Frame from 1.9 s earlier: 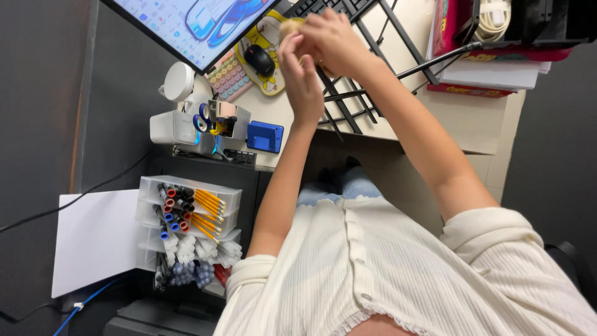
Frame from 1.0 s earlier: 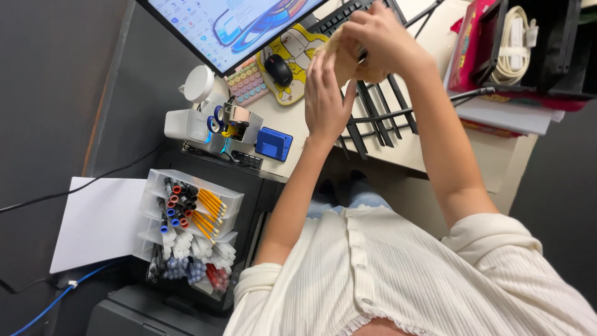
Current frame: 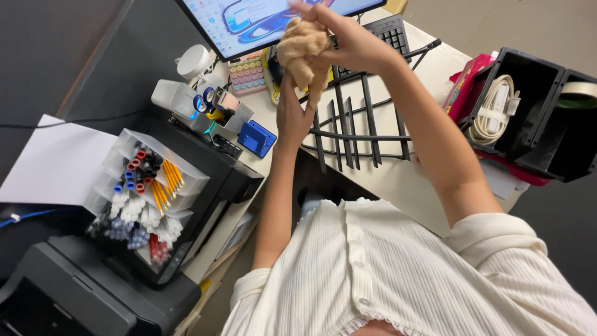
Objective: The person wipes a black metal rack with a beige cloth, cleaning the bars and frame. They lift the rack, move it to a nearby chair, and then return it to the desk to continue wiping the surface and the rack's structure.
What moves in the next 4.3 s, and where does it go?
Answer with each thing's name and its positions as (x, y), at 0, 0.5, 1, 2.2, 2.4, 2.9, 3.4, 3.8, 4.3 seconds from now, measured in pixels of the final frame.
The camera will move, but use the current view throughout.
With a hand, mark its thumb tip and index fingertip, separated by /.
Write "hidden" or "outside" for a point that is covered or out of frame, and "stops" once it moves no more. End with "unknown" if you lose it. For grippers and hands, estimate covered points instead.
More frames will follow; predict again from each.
black metal rack: (362, 110) (360, 113) (359, 115) (355, 114) (360, 120) (350, 113) (352, 106) (335, 116) (348, 115)
beige cloth: (303, 51) (320, 75) (401, 48) (379, 51) (338, 85) (351, 92) (313, 114) (351, 136) (316, 121)
left hand: (316, 92)/(286, 67) (329, 93)/(304, 78) (325, 97)/(313, 75) (320, 95)/(307, 77) (287, 85)/(297, 73) (288, 88)/(303, 84) (283, 95)/(300, 88) (292, 99)/(305, 95) (312, 118)/(313, 89)
right hand: (316, 58)/(308, 27) (334, 84)/(321, 67) (437, 49)/(404, 36) (395, 62)/(376, 33) (326, 109)/(307, 104) (370, 99)/(347, 90) (311, 134)/(301, 117) (370, 149)/(347, 128) (312, 146)/(301, 124)

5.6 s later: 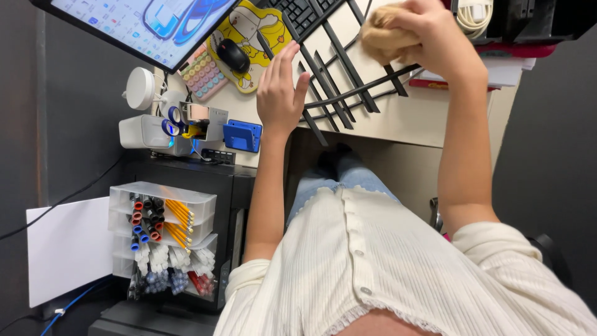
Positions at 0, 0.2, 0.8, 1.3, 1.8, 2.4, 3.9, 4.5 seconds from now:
black metal rack: (343, 58) (343, 59) (346, 62) (339, 56) (335, 61) (339, 59) (346, 59) (330, 69)
beige cloth: (387, 35) (376, 19) (354, 19) (336, 95) (344, 110) (366, 100) (426, 98) (434, 93)
left hand: (308, 74)/(296, 47) (305, 73)/(293, 43) (307, 70)/(295, 46) (291, 69)/(292, 50) (296, 65)/(293, 58) (334, 101)/(315, 60) (276, 104)/(281, 102) (313, 59)/(315, 50)
right hand: (394, 50)/(384, 30) (371, 34)/(371, 0) (376, 21)/(368, 7) (352, 114)/(334, 93) (346, 153)/(324, 147) (392, 136)/(364, 123) (431, 110)/(437, 89) (438, 95)/(440, 79)

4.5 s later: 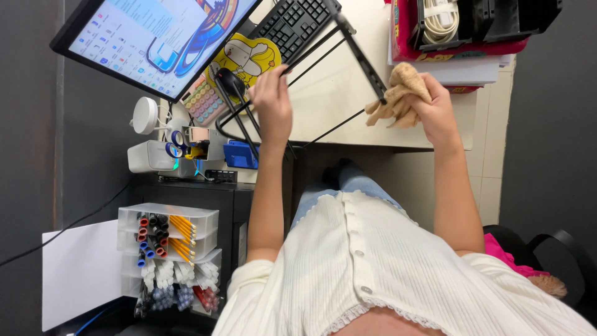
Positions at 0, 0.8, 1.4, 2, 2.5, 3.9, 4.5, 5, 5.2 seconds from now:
black metal rack: (300, 82) (322, 65) (313, 70) (313, 71) (304, 86) (304, 67) (271, 52) (277, 63) (278, 63)
beige cloth: (401, 96) (437, 54) (343, 23) (254, 65) (310, 47) (297, 58) (281, 71) (342, 84) (347, 87)
left hand: (284, 75)/(284, 67) (331, 32)/(336, 18) (231, 69)/(235, 56) (229, 89)/(229, 78) (223, 87)/(240, 110) (267, 72)/(272, 53) (240, 57)/(231, 39) (233, 64)/(213, 45) (240, 67)/(219, 47)
right hand: (404, 97)/(404, 82) (446, 58)/(455, 37) (358, 34)/(340, 9) (252, 84)/(237, 64) (313, 63)/(307, 37) (308, 88)/(299, 47) (296, 101)/(277, 86) (349, 107)/(340, 95) (355, 105)/(350, 87)

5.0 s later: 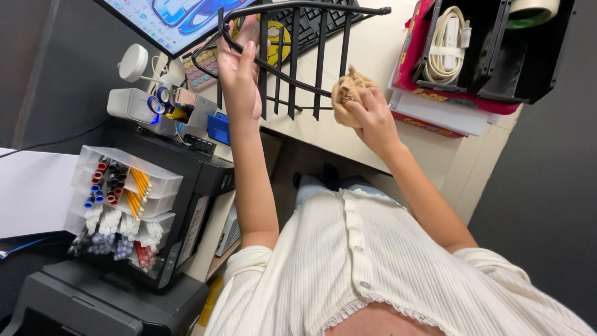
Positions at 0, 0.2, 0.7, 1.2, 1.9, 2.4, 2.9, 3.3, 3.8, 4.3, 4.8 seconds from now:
black metal rack: (294, 56) (295, 57) (297, 51) (303, 62) (307, 76) (306, 68) (305, 65) (303, 69) (301, 67) (315, 71) (303, 68)
beige cloth: (351, 96) (355, 100) (344, 92) (395, 66) (317, 32) (341, 14) (244, 28) (262, 27) outside (264, 58) (346, 28)
left hand: (250, 44)/(235, 18) (256, 49)/(240, 22) (249, 60)/(250, 23) (245, 79)/(245, 42) (253, 92)/(257, 61) (249, 89)/(251, 60) (255, 86)/(251, 59) (259, 91)/(253, 62) (256, 87)/(253, 60) (237, 86)/(256, 70) (228, 81)/(242, 58)
right hand: (352, 120)/(346, 106) (358, 119)/(358, 101) (346, 112)/(351, 93) (399, 76)/(398, 53) (322, 44)/(313, 11) (340, 11)/outside (244, 45)/(228, 32) (276, 27)/(251, 8) (362, 1)/outside (274, 92)/(242, 72) (363, 45)/(350, 22)

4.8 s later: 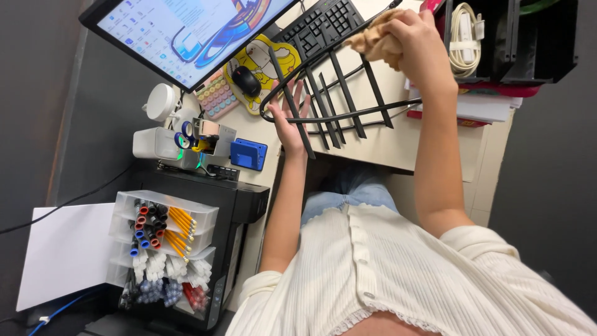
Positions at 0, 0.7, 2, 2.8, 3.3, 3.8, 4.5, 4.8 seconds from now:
beige cloth: (381, 40) (327, 116) (300, 112) (333, 127) (390, 115) (421, 148) (431, 100) (420, 100)
left hand: (267, 106)/(275, 81) (265, 104)/(278, 77) (266, 103)/(298, 82) (290, 98)/(301, 78) (296, 100)/(308, 86) (298, 110)/(311, 111) (415, 105)/(412, 88) (416, 91)/(420, 81)
right hand: (398, 54)/(386, 33) (338, 120)/(316, 103) (294, 122)/(279, 106) (352, 130)/(328, 127) (411, 119)/(404, 96) (437, 138)/(415, 120) (449, 95)/(459, 87) (414, 92)/(428, 80)

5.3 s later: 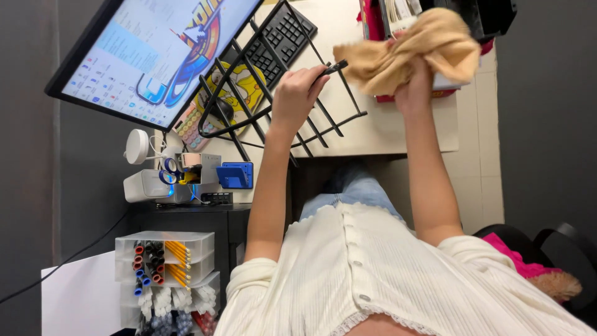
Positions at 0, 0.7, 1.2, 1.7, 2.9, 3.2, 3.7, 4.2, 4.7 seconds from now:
black metal rack: (275, 93) (258, 84) (257, 84) (276, 76) (311, 58) (315, 59) (290, 78) (281, 77) (285, 88)
beige cloth: (415, 52) (369, 61) (270, 15) outside (369, 51) (374, 40) (373, 32) (380, 46) (385, 73)
left hand: (328, 77)/(323, 69) (264, 94)/(257, 84) (274, 110)/(267, 100) (312, 104)/(308, 92) (298, 68)/(298, 64) (234, 148)/(232, 142) (232, 123)/(234, 120) (212, 109)/(214, 108) (257, 76)/(253, 72)
right hand: (426, 42)/(412, 32) (341, 62)/(337, 58) (315, 16)/(310, 22) outside (348, 25)/(338, 15) (362, 23)/(352, 22) (369, 29)/(361, 39) (361, 62)/(352, 60) (378, 81)/(366, 70)

